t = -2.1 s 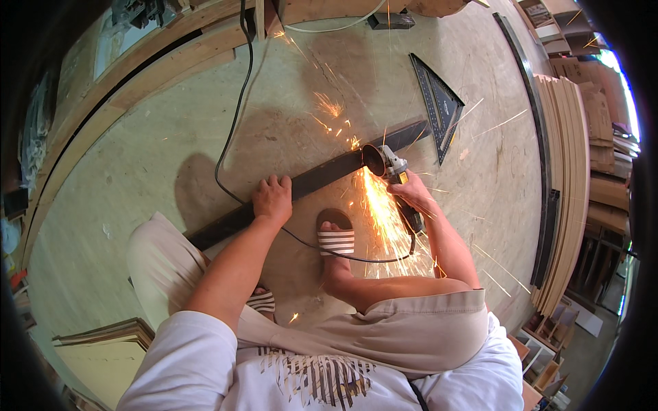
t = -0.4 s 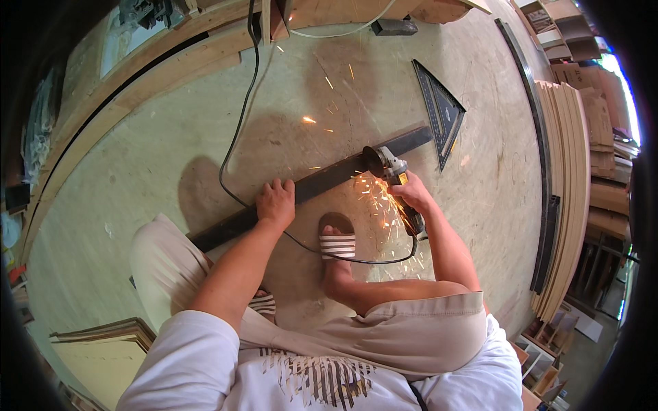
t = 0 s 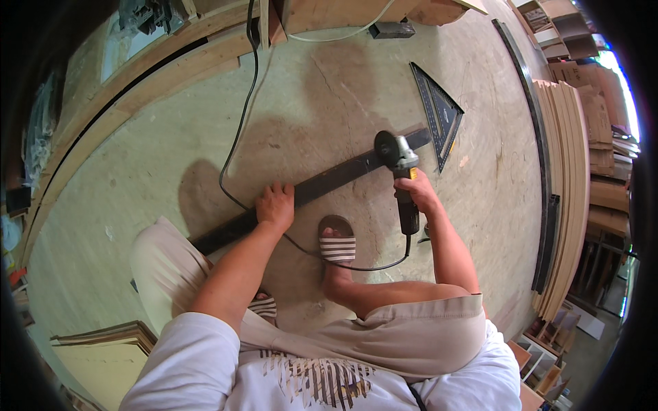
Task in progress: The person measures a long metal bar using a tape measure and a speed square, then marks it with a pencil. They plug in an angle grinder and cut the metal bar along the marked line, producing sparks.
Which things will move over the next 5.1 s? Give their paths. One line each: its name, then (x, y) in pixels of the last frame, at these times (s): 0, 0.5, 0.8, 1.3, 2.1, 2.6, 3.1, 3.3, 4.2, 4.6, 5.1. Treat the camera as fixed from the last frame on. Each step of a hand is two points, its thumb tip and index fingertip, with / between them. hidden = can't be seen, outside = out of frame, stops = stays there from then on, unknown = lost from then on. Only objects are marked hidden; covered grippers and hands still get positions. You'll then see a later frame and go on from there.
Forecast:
corded angle grinder: (402, 177) (404, 170) (404, 158) (413, 175) (407, 173) (407, 177) (415, 195) (423, 192) (414, 188) (416, 196) (422, 185)
long dark metal bar: (257, 217) (260, 214) (260, 214) (260, 214) (261, 211) (262, 209) (261, 205) (268, 196) (270, 196) (271, 194) (276, 193)
left hand: (285, 204)/(285, 193) (383, 231)/(385, 202) (386, 219)/(388, 212) (331, 204)/(319, 177) (301, 201)/(297, 184) (302, 203)/(298, 183) (303, 197)/(298, 176) (311, 199)/(304, 179) (316, 193)/(311, 179) (315, 190)/(308, 175) (318, 194)/(314, 176)
right hand: (397, 181)/(399, 175) (406, 157)/(399, 163) (405, 152)/(395, 163) (417, 166)/(406, 174) (407, 191)/(421, 179) (406, 195)/(420, 182) (413, 210)/(426, 197) (418, 207)/(432, 196) (412, 201)/(425, 190) (413, 208)/(426, 197) (418, 201)/(432, 189)

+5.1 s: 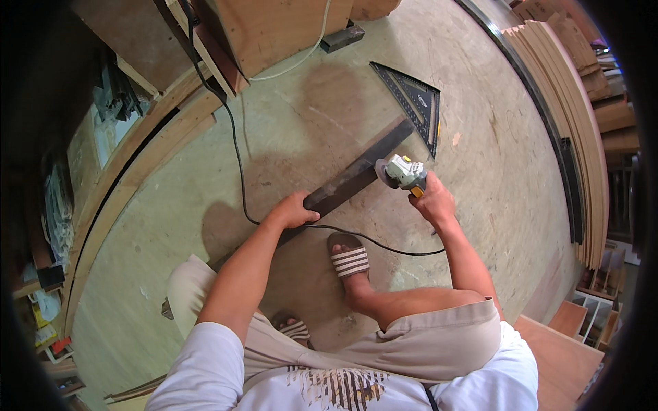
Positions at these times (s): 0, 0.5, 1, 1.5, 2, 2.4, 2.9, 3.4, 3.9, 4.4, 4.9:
corded angle grinder: (413, 180) (407, 178) (411, 189) (422, 184) (407, 175) (409, 183) (418, 197) (410, 176) (408, 187) (429, 192) (415, 164)
long dark metal bar: (282, 225) (280, 225) (279, 224) (278, 220) (276, 221) (275, 221) (271, 218) (270, 213) (266, 210) (241, 201) (241, 214)
right hand: (414, 196)/(425, 180) (410, 191)/(420, 177) (413, 201)/(423, 188) (419, 200)/(430, 186) (410, 187)/(418, 172) (412, 196)/(421, 182) (419, 211)/(430, 196) (411, 191)/(421, 176) (409, 201)/(419, 186) (424, 187)/(426, 189) (435, 156)/(413, 162)

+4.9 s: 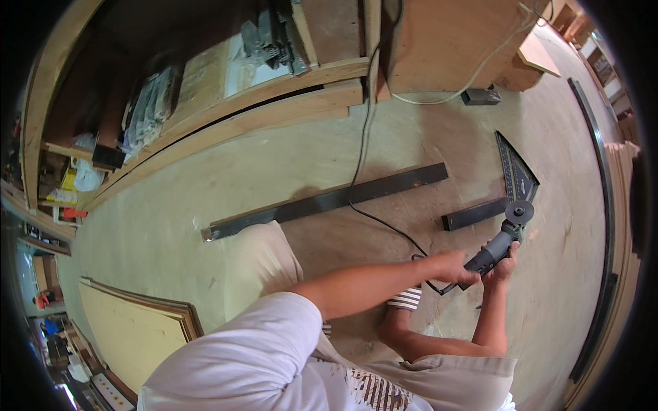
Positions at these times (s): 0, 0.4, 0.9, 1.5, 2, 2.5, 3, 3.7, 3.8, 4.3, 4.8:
corded angle grinder: (501, 239) (497, 226) (501, 209) (348, 153) (242, 149) stops
long dark metal bar: (329, 200) (329, 200) (329, 200) (329, 200) (329, 200) (329, 200) (329, 200) (338, 191) (327, 199) (316, 248) (300, 260)
short dark metal bar offcut: (475, 215) (475, 215) (475, 215) (475, 215) (475, 215) (475, 215) (475, 215) (475, 215) (475, 215) (467, 196) (493, 103)
left hand: (473, 279)/(463, 262) (464, 265)/(460, 247) (470, 258)/(463, 233) (364, 334)/(383, 307) (292, 348)/(270, 308) (289, 354)/(260, 317) (287, 287)/(275, 252) (276, 231)/(273, 206) (269, 240)/(267, 214) (251, 279)/(247, 255) (208, 293)/(198, 271)
right hand: (517, 240)/(498, 237) (513, 228)/(491, 222) (487, 217)/(484, 206) (383, 187)/(376, 154) (266, 155)/(260, 140) (261, 149)/(251, 134) (368, 132)/(361, 120) (494, 289)/(498, 285) (495, 271)/(500, 262) (486, 193)/(484, 186) (507, 107)/(501, 98)

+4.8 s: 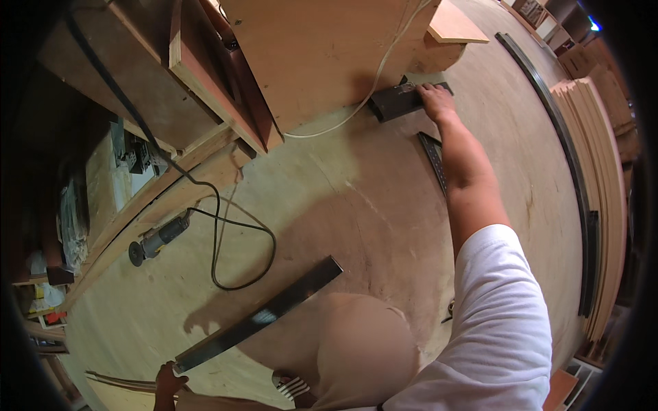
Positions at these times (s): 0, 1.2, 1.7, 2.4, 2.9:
short dark metal bar offcut: (409, 100) (396, 91) stops
black triangular speed square: (433, 156) (433, 156) (433, 156) (443, 177) (455, 173)
left hand: (189, 381)/(172, 363) (241, 347)/(226, 329) (239, 342)/(227, 323) (245, 340)/(234, 324) (247, 339)/(239, 322)
right hand: (428, 98)/(419, 89) (396, 122)/(389, 123) (469, 265)/(476, 268) (470, 202)/(475, 209) (473, 190)/(475, 191)

